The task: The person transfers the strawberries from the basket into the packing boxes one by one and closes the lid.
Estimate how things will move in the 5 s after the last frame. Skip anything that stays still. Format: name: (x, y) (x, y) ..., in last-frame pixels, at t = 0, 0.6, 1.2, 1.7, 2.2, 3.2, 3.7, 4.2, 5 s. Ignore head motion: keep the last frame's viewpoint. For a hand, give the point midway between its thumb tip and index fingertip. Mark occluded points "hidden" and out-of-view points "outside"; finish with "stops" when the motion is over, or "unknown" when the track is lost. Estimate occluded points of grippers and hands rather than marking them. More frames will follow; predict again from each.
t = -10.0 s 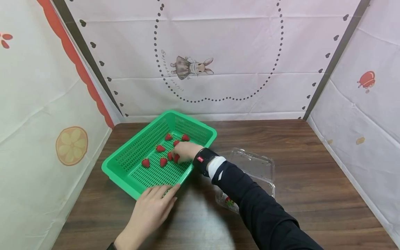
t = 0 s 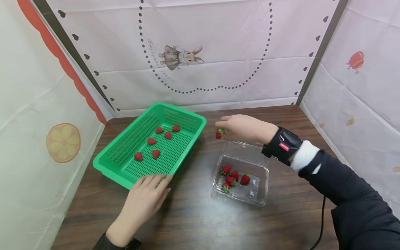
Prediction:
green plastic basket: (151, 149) (151, 149) (151, 149) (151, 149) (151, 149) (151, 149) (151, 149) (151, 149) (163, 148)
red strawberry: (219, 134) (246, 147) (258, 166) (257, 175) (255, 176) (248, 177) stops
left hand: (164, 180) (188, 178) (205, 184) (205, 186) (205, 187) (172, 177) (165, 180) (166, 181) (190, 176)
right hand: (212, 136) (238, 149) (248, 169) (247, 179) (247, 179) (239, 166) (218, 134) (183, 132) (158, 143)

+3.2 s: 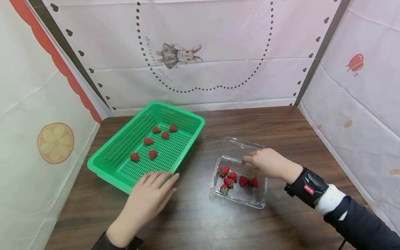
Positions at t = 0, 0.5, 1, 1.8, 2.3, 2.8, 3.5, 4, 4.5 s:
green plastic basket: (148, 149) (148, 149) (147, 150) (160, 149) (162, 148) stops
red strawberry: (153, 154) (153, 154) (153, 154) (153, 154) (153, 154) (156, 155) (165, 135) (209, 128) (246, 155)
left hand: (170, 180) (162, 182) (163, 183) (187, 178) (186, 186) (184, 187) (187, 185) (192, 182) (207, 185)
right hand: (237, 167) (217, 135) (181, 132) (155, 144) (152, 153) (156, 157) (160, 139) (200, 132) (234, 158)

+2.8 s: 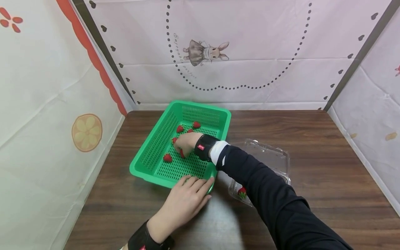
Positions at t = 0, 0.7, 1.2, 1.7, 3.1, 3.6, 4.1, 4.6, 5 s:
red strawberry: (182, 153) (192, 134) (238, 129) (273, 160) (276, 199) (272, 199) stops
left hand: (204, 187) (207, 185) (213, 182) (227, 187) (228, 190) (193, 169) (139, 156) (135, 161) (134, 161)
right hand: (177, 153) (182, 136) (223, 132) (257, 161) (263, 195) (253, 171) (216, 123) (189, 114) (187, 118)

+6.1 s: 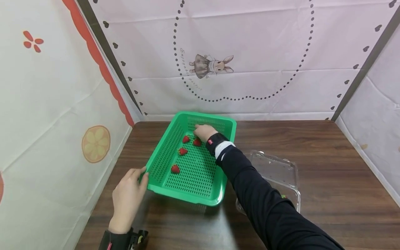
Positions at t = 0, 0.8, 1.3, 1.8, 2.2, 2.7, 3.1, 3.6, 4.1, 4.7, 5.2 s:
red strawberry: hidden (205, 121) (240, 136) (264, 174) (270, 189) stops
right hand: (191, 137) (195, 124) (229, 138) (253, 175) (257, 187) (256, 187) (254, 185) (243, 158) (203, 136) (185, 134) (187, 143)

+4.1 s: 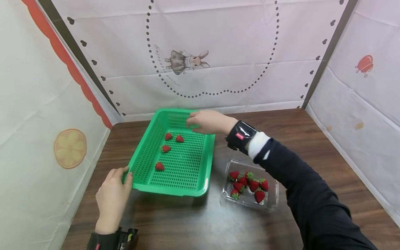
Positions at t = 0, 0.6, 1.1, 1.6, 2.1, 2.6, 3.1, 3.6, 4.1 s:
red strawberry: (179, 139) (179, 139) (177, 139) (177, 140) (177, 140) (179, 134) (183, 122) (199, 117) (224, 130)
right hand: (183, 131) (165, 131) (168, 140) (169, 141) (169, 141) (171, 136) (175, 125) (189, 121) (214, 134)

